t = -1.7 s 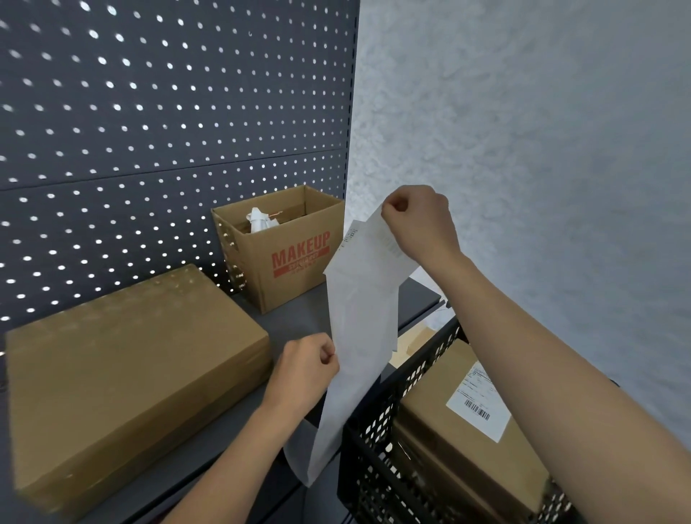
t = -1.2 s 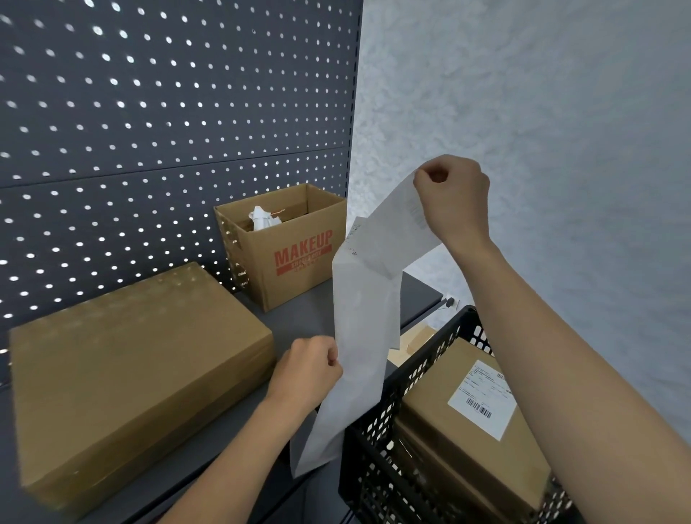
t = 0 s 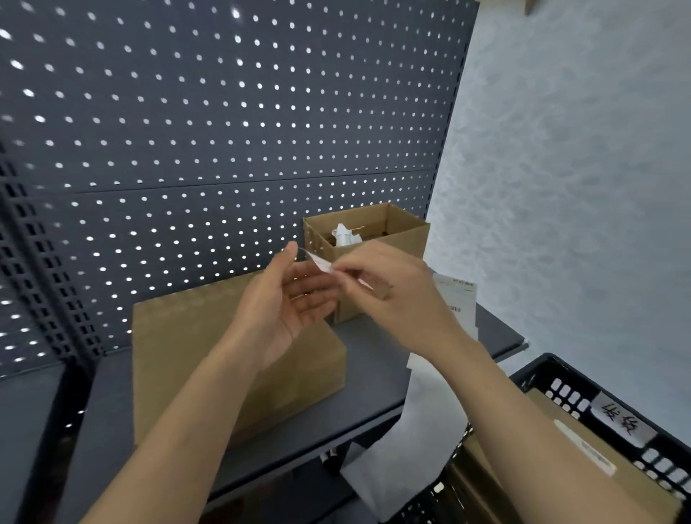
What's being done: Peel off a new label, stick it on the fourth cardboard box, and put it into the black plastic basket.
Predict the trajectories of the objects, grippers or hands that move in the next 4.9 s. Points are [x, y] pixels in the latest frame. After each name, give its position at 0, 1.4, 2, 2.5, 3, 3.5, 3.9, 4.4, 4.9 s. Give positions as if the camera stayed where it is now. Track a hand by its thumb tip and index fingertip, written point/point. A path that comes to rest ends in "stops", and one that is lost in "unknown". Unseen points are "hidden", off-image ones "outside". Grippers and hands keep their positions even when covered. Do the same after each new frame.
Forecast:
white shipping label: [326, 266] [225, 305] [229, 313] [232, 315] [232, 317] [232, 318] [232, 330] [238, 332] [241, 335]
left hand: [298, 244]/[327, 269] [182, 314]/[199, 310] [205, 348]/[205, 329] [215, 362]/[211, 332] [217, 366]/[214, 332] [214, 359]/[198, 329] [225, 357]/[181, 299] [217, 312]/[180, 289] [199, 295]/[179, 290]
right hand: [341, 273]/[334, 270] [254, 283]/[248, 286] [255, 316]/[257, 301] [254, 325]/[258, 305] [256, 331]/[260, 309] [253, 331]/[252, 306] [252, 350]/[249, 296] [230, 303]/[235, 275] [231, 284]/[235, 278]

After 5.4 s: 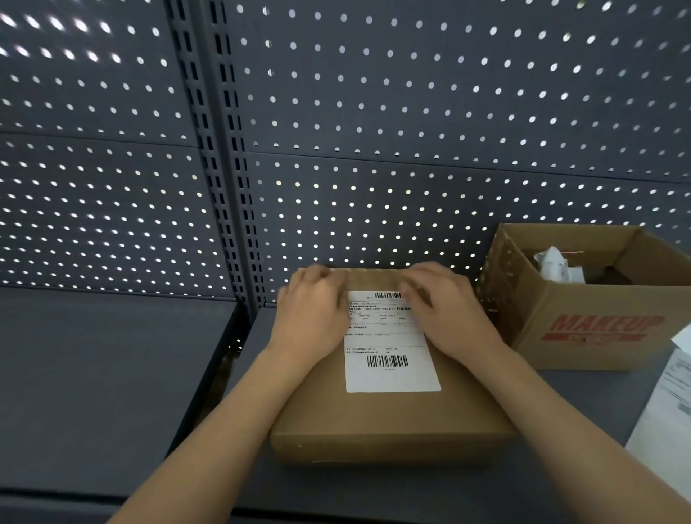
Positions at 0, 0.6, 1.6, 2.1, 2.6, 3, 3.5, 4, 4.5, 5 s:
white shipping label: [388, 338] [382, 342] [386, 344] [387, 351] [410, 393] outside outside outside outside outside
taped brown cardboard box: [388, 365] [388, 365] [388, 365] [382, 376] [402, 412] outside outside outside outside outside
left hand: [341, 288]/[346, 272] [365, 317]/[349, 280] [346, 357]/[322, 301] [341, 363]/[305, 308] [345, 386]/[333, 305] outside/[558, 442] outside outside outside outside
right hand: [404, 281]/[397, 274] [386, 315]/[385, 284] [430, 357]/[446, 310] [432, 365]/[459, 322] [463, 445]/[534, 404] outside unknown

